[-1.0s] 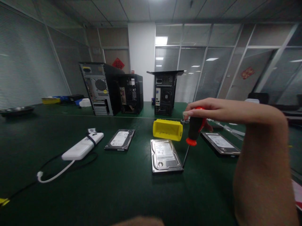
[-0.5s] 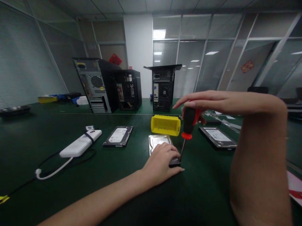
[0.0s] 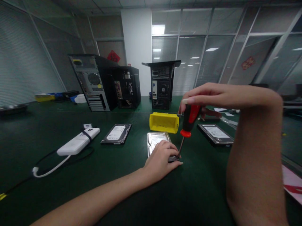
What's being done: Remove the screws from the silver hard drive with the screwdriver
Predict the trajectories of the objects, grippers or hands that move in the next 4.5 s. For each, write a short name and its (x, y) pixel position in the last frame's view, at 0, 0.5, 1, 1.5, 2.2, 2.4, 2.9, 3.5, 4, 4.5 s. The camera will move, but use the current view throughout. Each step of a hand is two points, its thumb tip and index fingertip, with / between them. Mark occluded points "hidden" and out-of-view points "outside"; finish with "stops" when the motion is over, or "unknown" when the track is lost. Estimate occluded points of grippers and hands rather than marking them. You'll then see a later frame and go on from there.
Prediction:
red and black screwdriver: (187, 127) (185, 128) (179, 127) (181, 127) (180, 128) (178, 128) (177, 127) (182, 128) stops
right hand: (186, 106)/(180, 113) (187, 107)/(179, 114) (178, 98)/(176, 112) (183, 103)/(173, 106) (175, 106)/(174, 112) (175, 107)/(173, 112) (173, 105)/(169, 108) (174, 107)/(177, 114) (174, 105)/(180, 113) (171, 109)/(172, 112)

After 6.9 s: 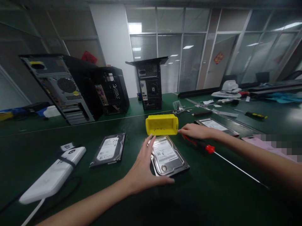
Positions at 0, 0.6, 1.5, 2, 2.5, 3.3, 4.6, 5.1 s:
red and black screwdriver: (206, 147) (199, 135) stops
left hand: (170, 178)/(155, 136) (166, 179)/(153, 140) (164, 177)/(155, 144) (165, 179)/(156, 146) stops
right hand: (178, 130)/(184, 137) (174, 139)/(172, 137) (173, 142)/(171, 141) (174, 142)/(172, 142) (172, 131)/(170, 130) (168, 133)/(166, 133) (177, 141)/(172, 141) (170, 134)/(168, 134)

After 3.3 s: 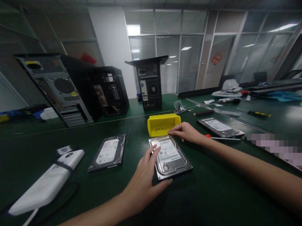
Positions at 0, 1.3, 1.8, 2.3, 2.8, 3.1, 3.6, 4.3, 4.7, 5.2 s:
right hand: (171, 133)/(169, 134) (181, 142)/(175, 142) (173, 134)/(170, 134) (169, 133)/(168, 135) (170, 133)/(169, 135) (171, 133)/(169, 135) (173, 130)/(171, 131) (175, 137)/(172, 135) (176, 136)/(173, 135) (175, 130)/(172, 129)

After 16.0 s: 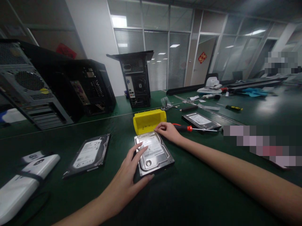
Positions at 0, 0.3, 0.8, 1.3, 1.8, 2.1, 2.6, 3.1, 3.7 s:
red and black screwdriver: (187, 128) (187, 128) (187, 128) (187, 128) (186, 128) (182, 107) (155, 96) (155, 100) (153, 101)
right hand: (155, 130)/(156, 130) (155, 130)/(156, 131) (156, 127)/(154, 131) (159, 125)/(155, 124) (183, 135)/(179, 128) (178, 108)/(172, 103) (149, 88)/(150, 71) (151, 96)/(150, 80) (149, 97)/(147, 83)

